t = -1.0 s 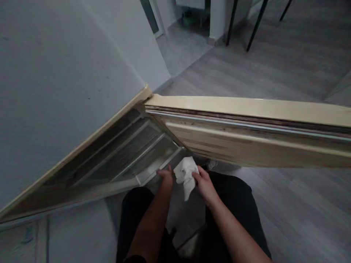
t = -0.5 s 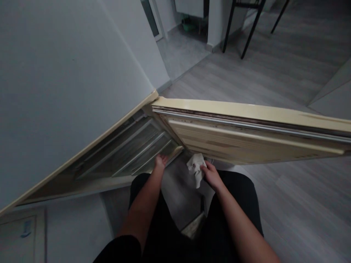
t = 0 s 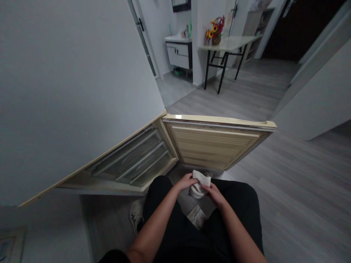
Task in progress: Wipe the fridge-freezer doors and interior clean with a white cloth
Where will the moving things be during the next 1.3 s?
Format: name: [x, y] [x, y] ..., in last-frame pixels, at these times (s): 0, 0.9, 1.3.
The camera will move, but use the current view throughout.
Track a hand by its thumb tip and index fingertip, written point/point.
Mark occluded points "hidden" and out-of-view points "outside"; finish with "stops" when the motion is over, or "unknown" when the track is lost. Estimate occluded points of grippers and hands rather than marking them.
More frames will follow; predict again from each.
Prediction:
white cloth: [200, 183] [177, 189] [187, 202]
left hand: [200, 182]/[199, 178] [178, 176]/[177, 178] [190, 179]/[188, 184]
right hand: [202, 183]/[199, 179] [175, 209]/[176, 201] [184, 195]/[186, 188]

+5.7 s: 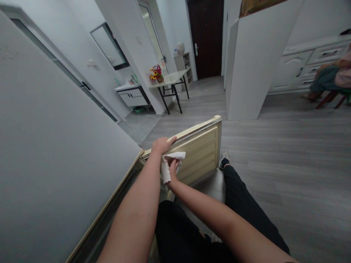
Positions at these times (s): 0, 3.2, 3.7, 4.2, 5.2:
white cloth: [170, 164] [179, 159] [193, 146] [205, 147] [227, 150]
right hand: [164, 159]/[172, 156] [164, 171]/[172, 160] [177, 152]/[181, 147] unknown

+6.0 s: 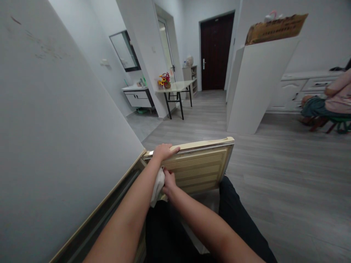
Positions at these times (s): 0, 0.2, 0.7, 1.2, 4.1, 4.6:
white cloth: [158, 186] [165, 184] [186, 190] [192, 187] hidden [199, 169]
right hand: [163, 168]/[166, 170] [167, 169]/[167, 170] [190, 179]/[188, 179] [197, 177]/[196, 182] unknown

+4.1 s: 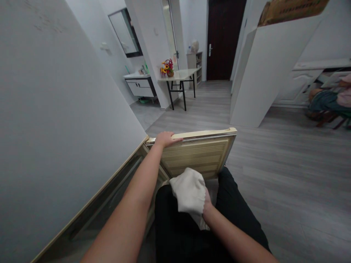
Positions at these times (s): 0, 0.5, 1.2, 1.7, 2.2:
white cloth: hidden [199, 158] [192, 153] [191, 151] [190, 149]

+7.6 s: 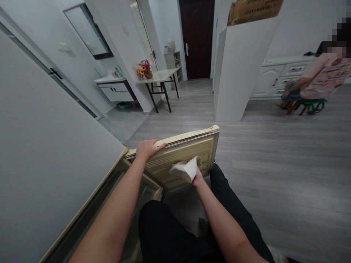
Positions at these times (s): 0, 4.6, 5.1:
cream freezer door: [180, 160] [181, 150] [180, 156]

